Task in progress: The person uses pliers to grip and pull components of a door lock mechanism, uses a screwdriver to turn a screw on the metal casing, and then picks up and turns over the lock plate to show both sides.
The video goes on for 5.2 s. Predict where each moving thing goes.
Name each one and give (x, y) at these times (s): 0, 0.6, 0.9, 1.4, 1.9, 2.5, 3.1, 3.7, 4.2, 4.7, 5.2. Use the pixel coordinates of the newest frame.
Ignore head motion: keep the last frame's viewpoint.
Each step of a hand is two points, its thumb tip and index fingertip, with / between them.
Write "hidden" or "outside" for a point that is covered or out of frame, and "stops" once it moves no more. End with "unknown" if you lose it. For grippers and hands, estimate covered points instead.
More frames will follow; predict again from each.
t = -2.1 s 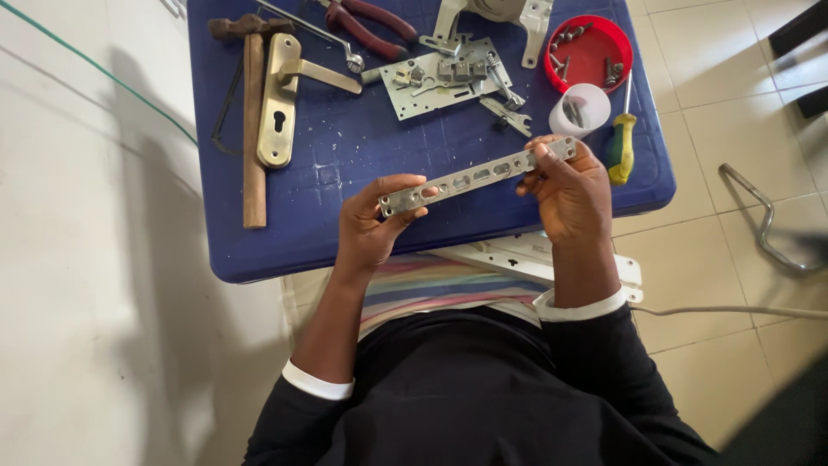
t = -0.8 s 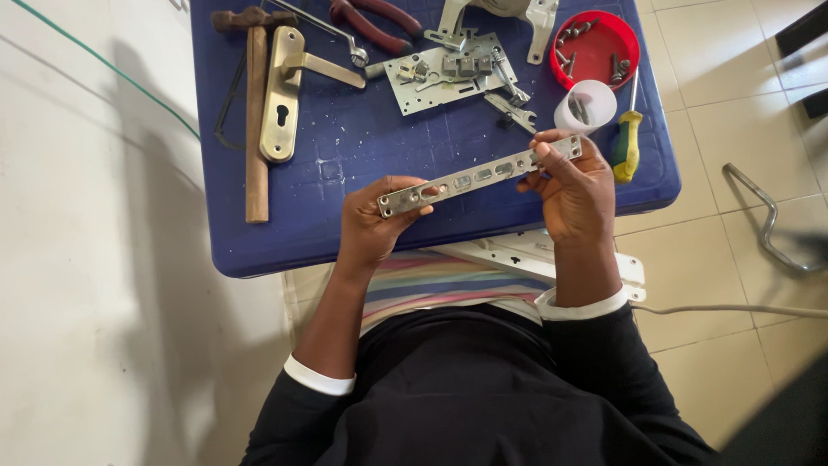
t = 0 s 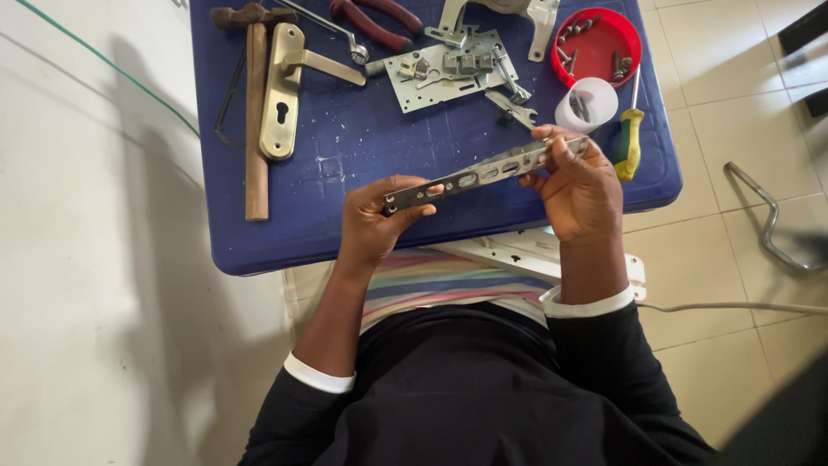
right hand: (562, 139)/(548, 134) (566, 133)/(564, 134) (563, 135)/(563, 134) (559, 135)/(559, 131) (558, 136)/(558, 134) (557, 136)/(556, 136) (555, 135)/(555, 134) (552, 130)/(549, 133) (549, 132)/(549, 134) (550, 130)/(547, 133) (584, 123)/(549, 133)

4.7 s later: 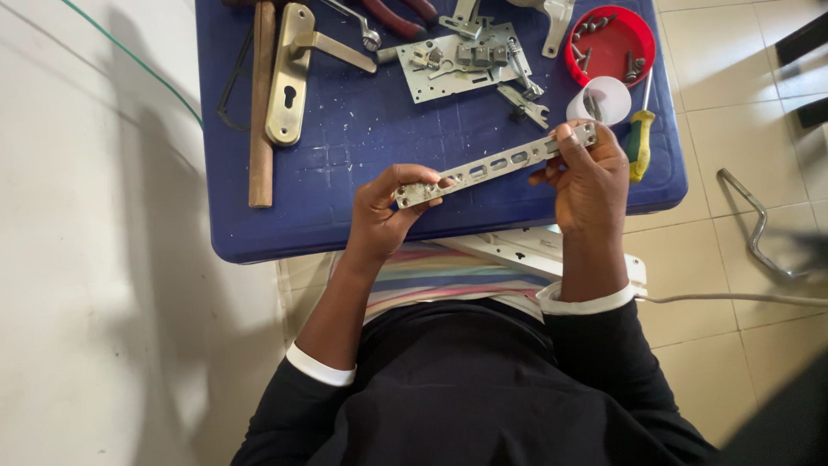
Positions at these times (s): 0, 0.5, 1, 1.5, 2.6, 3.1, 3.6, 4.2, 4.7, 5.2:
right hand: (566, 127)/(563, 129) (601, 121)/(564, 129) (601, 119)/(564, 125) (599, 123)/(567, 135) (596, 123)/(566, 133) stops

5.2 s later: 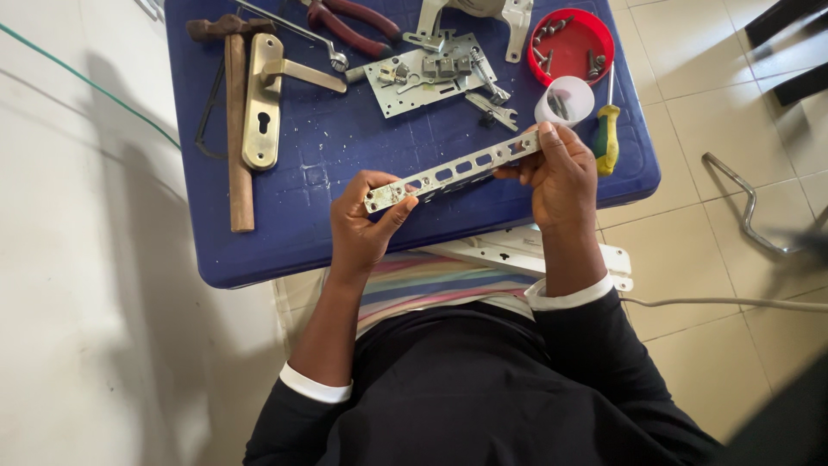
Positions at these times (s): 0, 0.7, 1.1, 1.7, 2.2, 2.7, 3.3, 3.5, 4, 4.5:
left hand: (416, 197)/(401, 188) (413, 202)/(402, 178) (413, 201)/(402, 181) (415, 203)/(403, 180) (417, 208)/(404, 179) (415, 200)/(399, 174) (413, 197)/(393, 161) (413, 197)/(393, 163) (413, 199)/(386, 161) (413, 198)/(392, 167)

